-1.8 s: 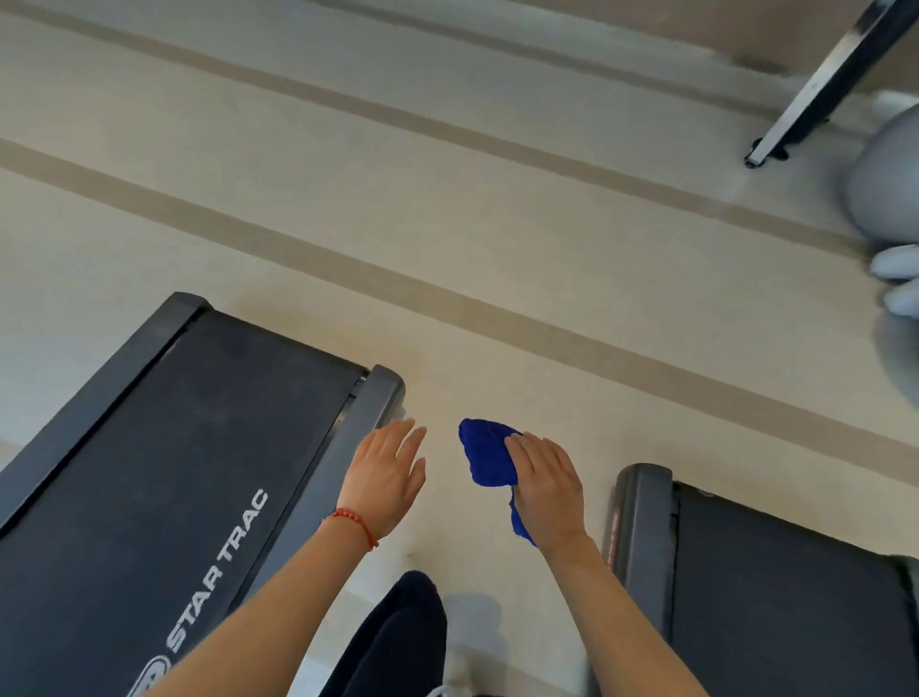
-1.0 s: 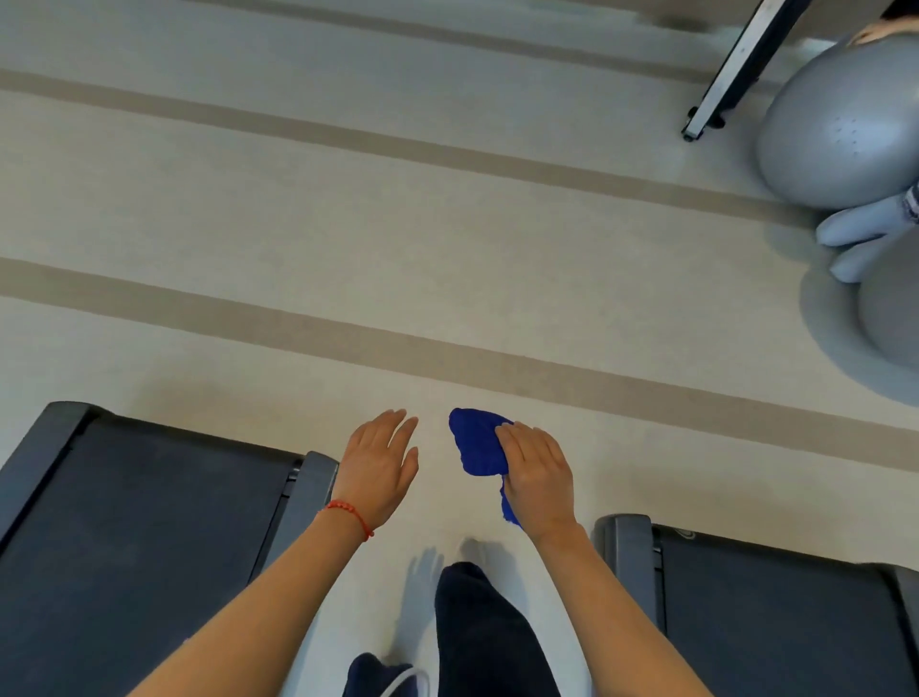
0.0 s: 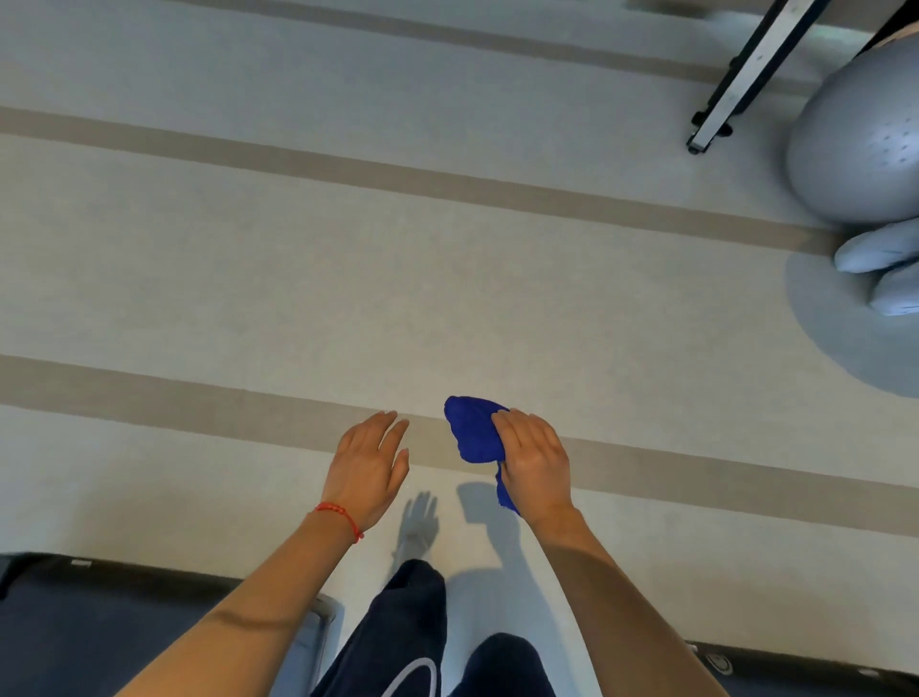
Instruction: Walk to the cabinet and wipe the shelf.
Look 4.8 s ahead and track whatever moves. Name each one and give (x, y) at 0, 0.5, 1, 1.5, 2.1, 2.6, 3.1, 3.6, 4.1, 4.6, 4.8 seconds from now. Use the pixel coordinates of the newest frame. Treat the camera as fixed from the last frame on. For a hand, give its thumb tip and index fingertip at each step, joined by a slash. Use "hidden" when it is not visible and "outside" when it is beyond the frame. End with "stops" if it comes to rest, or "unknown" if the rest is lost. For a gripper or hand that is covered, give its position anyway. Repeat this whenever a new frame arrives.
blue cloth: (480, 434) (481, 328) (462, 247) (360, 227) (171, 236) (32, 230) outside outside outside outside outside
left hand: (402, 432)/(394, 431) (409, 321)/(401, 336) (402, 242)/(397, 270) (312, 258)/(308, 270) (127, 284)/(129, 294) outside/(8, 305) outside outside outside outside outside
right hand: (503, 465)/(495, 415) (503, 359)/(493, 306) (492, 258)/(471, 225) (385, 209)/(366, 212) (179, 201)/(175, 223) (40, 198)/(29, 215) outside outside outside outside outside

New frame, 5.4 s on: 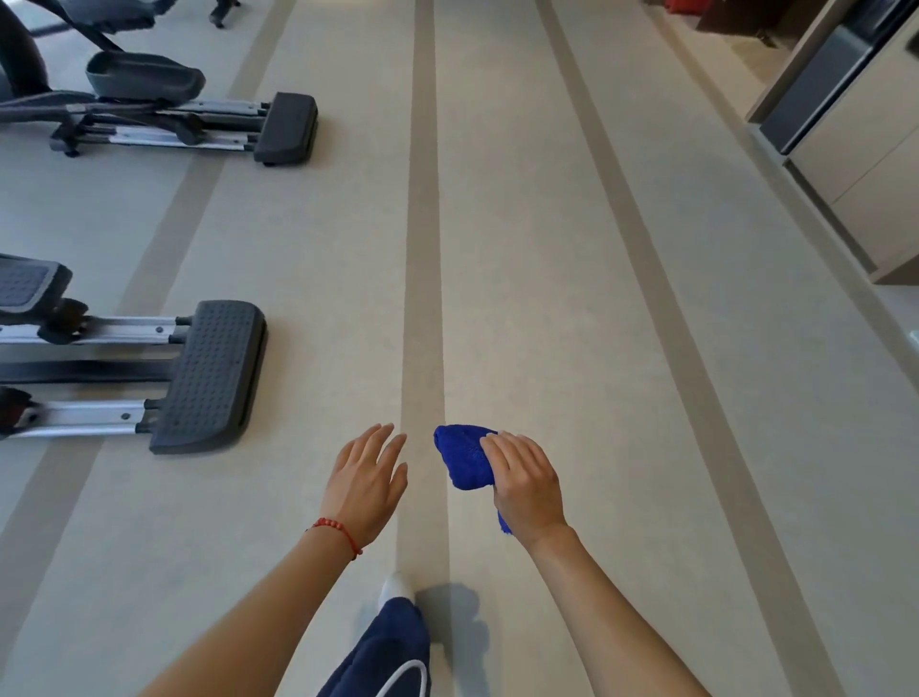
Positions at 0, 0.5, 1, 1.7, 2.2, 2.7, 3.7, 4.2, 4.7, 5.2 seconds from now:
blue cloth: (471, 460) (442, 319) (463, 206) (451, 118) (464, 78) (501, 39) (568, 39) (587, 52) (637, 58) (689, 58)
left hand: (406, 447)/(396, 451) (391, 312)/(384, 330) (425, 200)/(417, 226) (419, 94)/(414, 116) (436, 61)/(432, 78) (476, 32)/(472, 43) (557, 11)/(552, 35) (585, 25)/(581, 48) (633, 35)/(626, 58) (686, 33)/(676, 56)
right hand: (506, 447)/(487, 441) (470, 301)/(456, 312) (487, 190)/(472, 203) (467, 128)/(459, 109) (479, 88)/(473, 69) (518, 40)/(511, 34) (564, 52)/(576, 34) (578, 63)/(595, 49) (629, 70)/(645, 54) (683, 70)/(698, 54)

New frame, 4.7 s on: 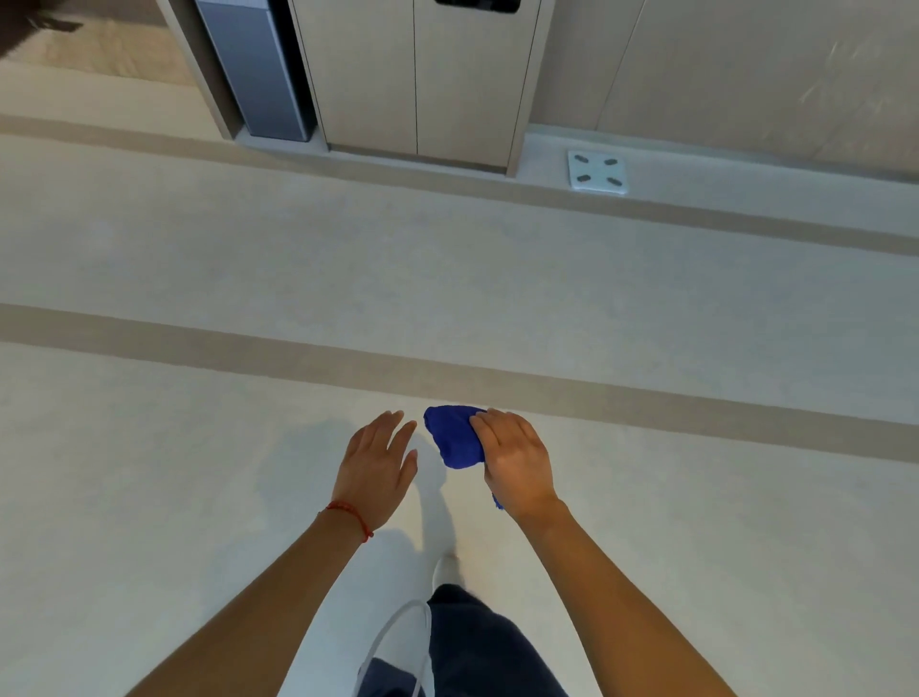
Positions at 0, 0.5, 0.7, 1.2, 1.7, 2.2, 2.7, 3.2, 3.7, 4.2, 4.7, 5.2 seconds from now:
blue cloth: (461, 440) (477, 327) (468, 282) (451, 182) (462, 140) (487, 75) (484, 27) outside outside outside outside outside
left hand: (413, 435)/(403, 437) (431, 312)/(421, 327) (430, 267)/(422, 285) (413, 161)/(408, 185) (431, 113)/(424, 139) (458, 55)/(449, 81) (459, 9)/(451, 35) outside outside outside outside outside
right hand: (485, 468)/(476, 428) (500, 351)/(489, 316) (486, 306)/(479, 271) (471, 200)/(463, 171) (475, 155)/(471, 128) (502, 90)/(496, 63) (493, 47)/(491, 7) outside outside outside outside outside

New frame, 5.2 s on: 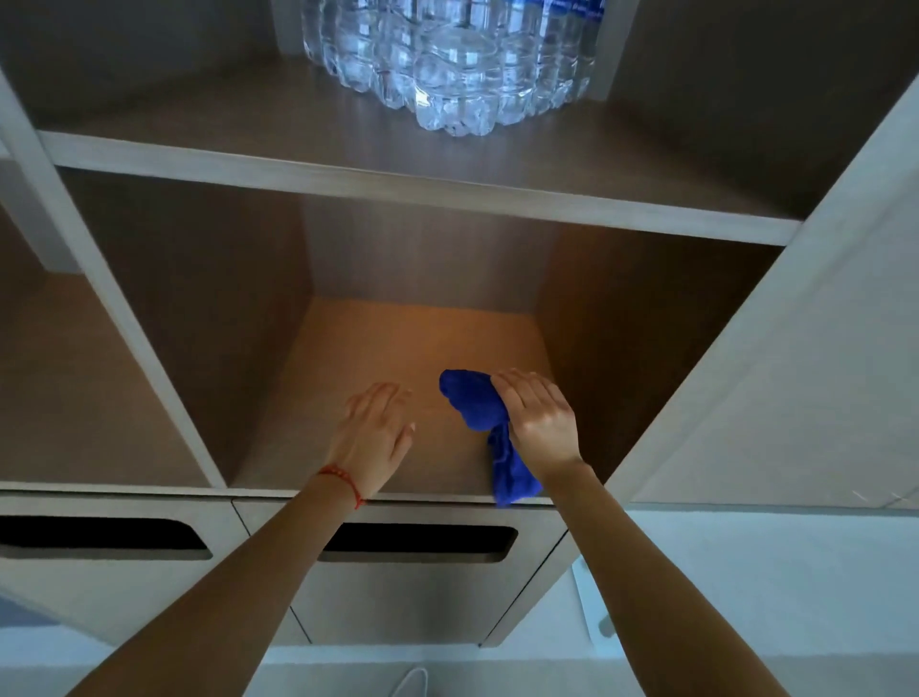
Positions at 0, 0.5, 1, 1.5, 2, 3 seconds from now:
blue cloth: (487, 412) (488, 388) (472, 431) (469, 439) (467, 413) (466, 393)
left hand: (407, 424)/(400, 407) (420, 400)/(411, 387) (395, 436)/(385, 425) (389, 450)/(381, 436) (382, 427)/(371, 419) (374, 417)/(364, 407)
right hand: (514, 400)/(495, 380) (513, 378)/(494, 365) (464, 441)/(440, 425) (448, 482)/(438, 441) (447, 455)/(436, 412) (441, 410)/(437, 373)

